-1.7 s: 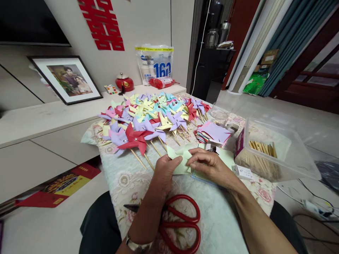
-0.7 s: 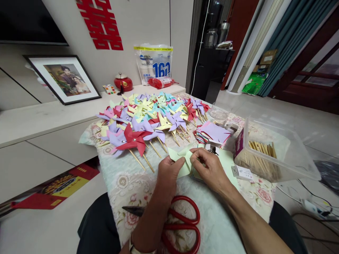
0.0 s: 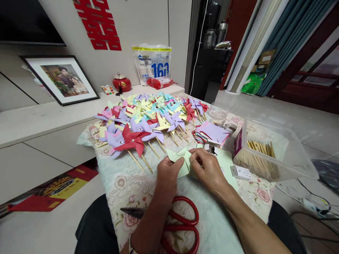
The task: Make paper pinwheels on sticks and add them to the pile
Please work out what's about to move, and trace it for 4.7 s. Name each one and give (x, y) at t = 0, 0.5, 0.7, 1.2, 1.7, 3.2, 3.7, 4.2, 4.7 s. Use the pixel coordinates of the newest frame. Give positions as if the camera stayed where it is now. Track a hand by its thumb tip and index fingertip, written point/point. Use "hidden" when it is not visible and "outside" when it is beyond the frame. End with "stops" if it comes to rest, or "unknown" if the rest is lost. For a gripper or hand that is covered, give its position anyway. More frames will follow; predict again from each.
light green paper pinwheel: (181, 159) (181, 160) (181, 159) (179, 158) (179, 156) (187, 159) (200, 157) stops
left hand: (187, 158)/(185, 152) (188, 158)/(186, 154) (188, 158)/(186, 154) (184, 156)/(182, 155) (182, 155)/(179, 156) (191, 155)/(189, 154) (201, 153)/(200, 145) (202, 158)/(203, 145) (200, 158)/(203, 149)
right hand: (193, 159)/(193, 163) (193, 159)/(192, 164) (193, 159)/(192, 164) (195, 152)/(194, 152) (215, 149)/(212, 152) (213, 147)/(209, 149) (208, 144)/(208, 151) (200, 149)/(205, 155) (196, 152)/(200, 159)

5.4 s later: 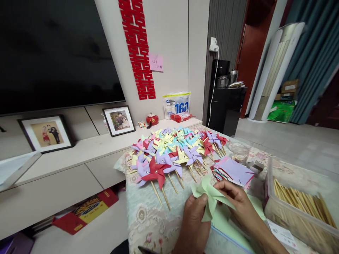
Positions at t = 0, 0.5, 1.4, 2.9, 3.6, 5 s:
light green paper pinwheel: (210, 195) (209, 195) (210, 195) (200, 191) (204, 192) (204, 193)
left hand: (207, 196)/(209, 193) (206, 196)/(208, 196) (209, 198)/(214, 197) (204, 189)/(201, 183) (210, 193)/(207, 186) (213, 195)/(210, 188)
right hand: (215, 190)/(213, 195) (216, 188)/(217, 198) (216, 188)/(219, 199) (217, 193)/(218, 199) (210, 194)/(211, 200) (212, 193)/(213, 200)

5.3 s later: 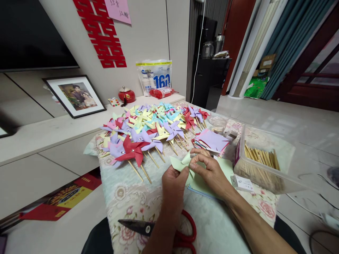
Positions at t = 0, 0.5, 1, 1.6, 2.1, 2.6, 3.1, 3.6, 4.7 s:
left hand: (191, 165)/(189, 159) (191, 164)/(188, 159) (190, 165)/(187, 159) (191, 165)/(188, 158) (192, 166)/(187, 158) (191, 165)/(187, 159) (192, 166)/(187, 159) (194, 166)/(189, 158) (180, 160)/(174, 153)
right hand: (190, 164)/(191, 169) (190, 164)/(191, 169) (189, 164)/(190, 169) (187, 164)/(193, 144) (188, 164)/(190, 144) (188, 165)/(189, 145) (189, 166)/(189, 149) (190, 165)/(188, 152) (199, 156)/(196, 154)

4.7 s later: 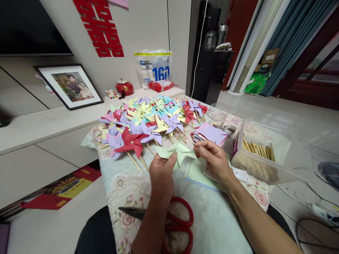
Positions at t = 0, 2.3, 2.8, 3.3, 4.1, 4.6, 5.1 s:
light green paper pinwheel: (176, 152) (186, 158) (173, 153) (187, 157) (186, 156) (187, 176) (186, 195)
wooden stick: hidden (265, 147) (185, 156) (182, 151) (177, 144) (177, 163) (175, 159)
left hand: (179, 151)/(173, 145) (188, 157)/(189, 154) (176, 152)/(178, 148) (188, 156)/(186, 156) (186, 158)/(186, 154) (159, 148)/(173, 153) (158, 148)/(161, 147)
right hand: (198, 148)/(195, 146) (254, 137)/(253, 136) (182, 148)/(183, 142) (196, 140)/(189, 143) (186, 156)/(188, 154) (185, 178)/(187, 175) (187, 193)/(183, 190)

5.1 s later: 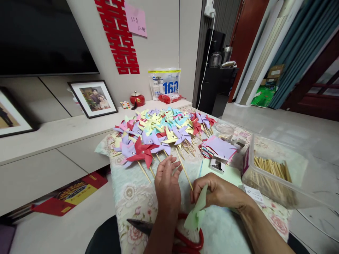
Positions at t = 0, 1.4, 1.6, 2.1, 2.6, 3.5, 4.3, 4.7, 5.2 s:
light green paper pinwheel: (197, 211) (211, 183) (212, 183) (211, 184) (211, 183) stops
wooden stick: (185, 171) (197, 171) (198, 171) (197, 171) (197, 172) (197, 172) (197, 173) (197, 173) hidden
left hand: (169, 160)/(172, 159) (199, 173)/(202, 169) (199, 173)/(201, 170) (198, 173)/(200, 171) (197, 174)/(200, 172) (197, 174)/(201, 174) (196, 174)/(201, 174) (194, 177)/(201, 174) (195, 179)/(204, 175)
right hand: (197, 209)/(193, 206) (206, 171)/(203, 174) (207, 172)/(204, 175) (202, 172)/(202, 175) (203, 172)/(203, 178) (205, 171)/(200, 172) (207, 170)/(201, 170) (208, 169)/(203, 171) (208, 169)/(205, 171)

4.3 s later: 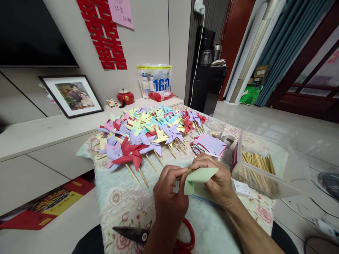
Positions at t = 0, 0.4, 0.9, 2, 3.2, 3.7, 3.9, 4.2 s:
light green paper pinwheel: (199, 180) (200, 180) (202, 181) (187, 165) (192, 169) (175, 157) (157, 153) (155, 154)
wooden stick: (187, 172) (187, 173) hidden (183, 203) hidden (184, 192) (171, 174) (172, 174)
silver thumbtack: hidden hidden hidden (187, 164) hidden (175, 156) (157, 153) (156, 155)
left hand: (186, 174)/(190, 173) (184, 177)/(191, 173) (185, 179)/(194, 174) (194, 179)/(190, 170) (194, 181)/(192, 179) (185, 169)/(179, 167) unknown
right hand: (197, 169)/(191, 170) (198, 168)/(192, 170) (198, 168)/(195, 171) (201, 159)/(195, 152) (192, 163)/(197, 167) (196, 159)/(194, 161) (179, 186)/(180, 190) (182, 185)/(183, 191)

